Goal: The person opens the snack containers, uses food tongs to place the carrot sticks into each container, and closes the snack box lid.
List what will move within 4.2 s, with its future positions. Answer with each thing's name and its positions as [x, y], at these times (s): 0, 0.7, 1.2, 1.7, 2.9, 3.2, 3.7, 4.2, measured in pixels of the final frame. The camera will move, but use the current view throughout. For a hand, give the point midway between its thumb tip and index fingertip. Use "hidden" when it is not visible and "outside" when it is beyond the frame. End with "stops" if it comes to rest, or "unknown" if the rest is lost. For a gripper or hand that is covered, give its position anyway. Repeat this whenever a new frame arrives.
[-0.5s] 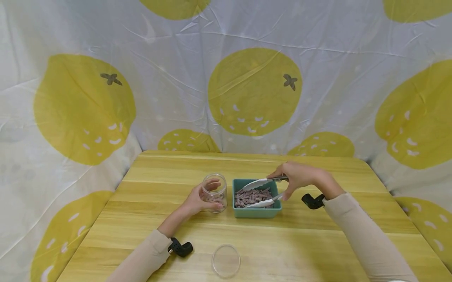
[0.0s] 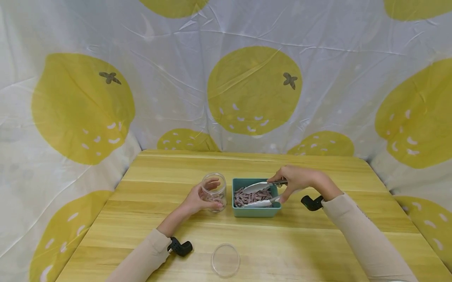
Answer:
metal food tongs: [264, 194] [266, 192] [268, 191] [270, 190] [268, 182] [268, 182] [262, 173] [244, 165]
bunch of purple snack sticks: hidden hidden hidden hidden [248, 185] [247, 183] [239, 175] [221, 168]
right hand: [269, 193] [270, 191] [272, 190] [273, 191] [273, 183] [272, 182] [268, 174] [251, 165]

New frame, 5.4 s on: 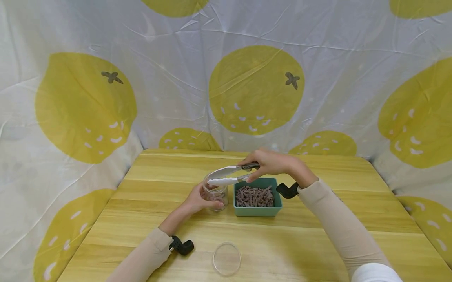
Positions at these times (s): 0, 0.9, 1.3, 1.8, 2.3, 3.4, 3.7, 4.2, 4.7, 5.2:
metal food tongs: [233, 174] [255, 176] [264, 188] [262, 193] stops
right hand: [236, 175] [260, 176] [267, 187] [266, 192] stops

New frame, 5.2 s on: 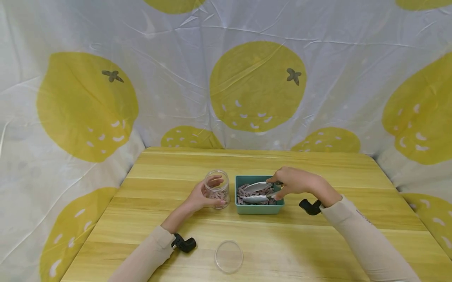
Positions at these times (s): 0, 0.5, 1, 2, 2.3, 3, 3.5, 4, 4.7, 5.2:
metal food tongs: [263, 192] [264, 191] [267, 186] [269, 174] [264, 169] [244, 166] [237, 169] [233, 171] stops
bunch of purple snack sticks: hidden [246, 193] [245, 188] [243, 176] [237, 170] [217, 172] [213, 176] [211, 177] [211, 178] hidden
right hand: [267, 191] [268, 190] [271, 186] [274, 174] [269, 169] [249, 165] [241, 168] [237, 169] stops

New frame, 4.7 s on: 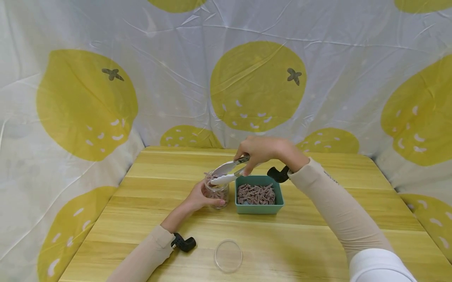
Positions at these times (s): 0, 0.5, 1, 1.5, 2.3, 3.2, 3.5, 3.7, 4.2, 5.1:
metal food tongs: [230, 171] [231, 171] [242, 167] [264, 177] [270, 189] [267, 190] [267, 189] [268, 187] [268, 185] [270, 181]
bunch of purple snack sticks: hidden hidden hidden hidden hidden [253, 194] [253, 193] [251, 191] [250, 189] [249, 184]
right hand: [233, 170] [235, 169] [246, 165] [268, 174] [273, 185] [270, 188] [270, 187] [271, 186] [272, 183] [274, 180]

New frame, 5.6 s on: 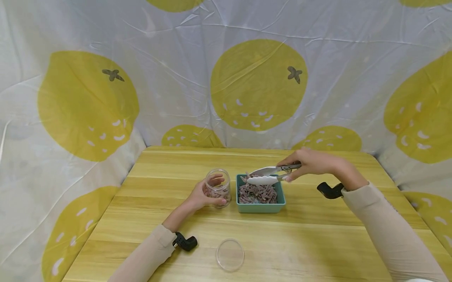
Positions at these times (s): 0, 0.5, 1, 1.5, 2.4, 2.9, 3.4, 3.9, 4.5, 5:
metal food tongs: [273, 174] [273, 174] [272, 174] [264, 165] [238, 169] [235, 171] [234, 171] [241, 165] [265, 177] [264, 188]
bunch of purple snack sticks: [248, 178] [248, 178] [247, 178] [237, 170] [214, 174] [214, 180] hidden hidden hidden hidden
right hand: [277, 174] [277, 174] [277, 174] [269, 164] [243, 166] [239, 169] [239, 169] [248, 163] [269, 175] [269, 185]

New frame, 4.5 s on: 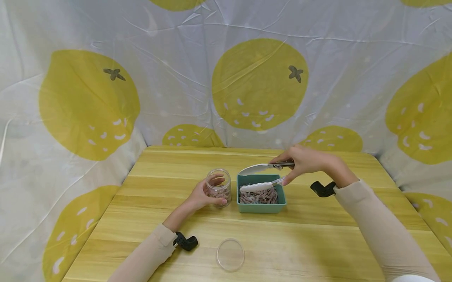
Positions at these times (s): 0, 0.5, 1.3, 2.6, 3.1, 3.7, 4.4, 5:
metal food tongs: [266, 175] [266, 187] [263, 192] [264, 191] [266, 188] [269, 185] [272, 178] [270, 177]
bunch of purple snack sticks: hidden hidden hidden [247, 193] [247, 190] [247, 187] [248, 180] [246, 179]
right hand: [271, 174] [270, 184] [268, 190] [268, 189] [270, 186] [275, 184] [277, 177] [276, 177]

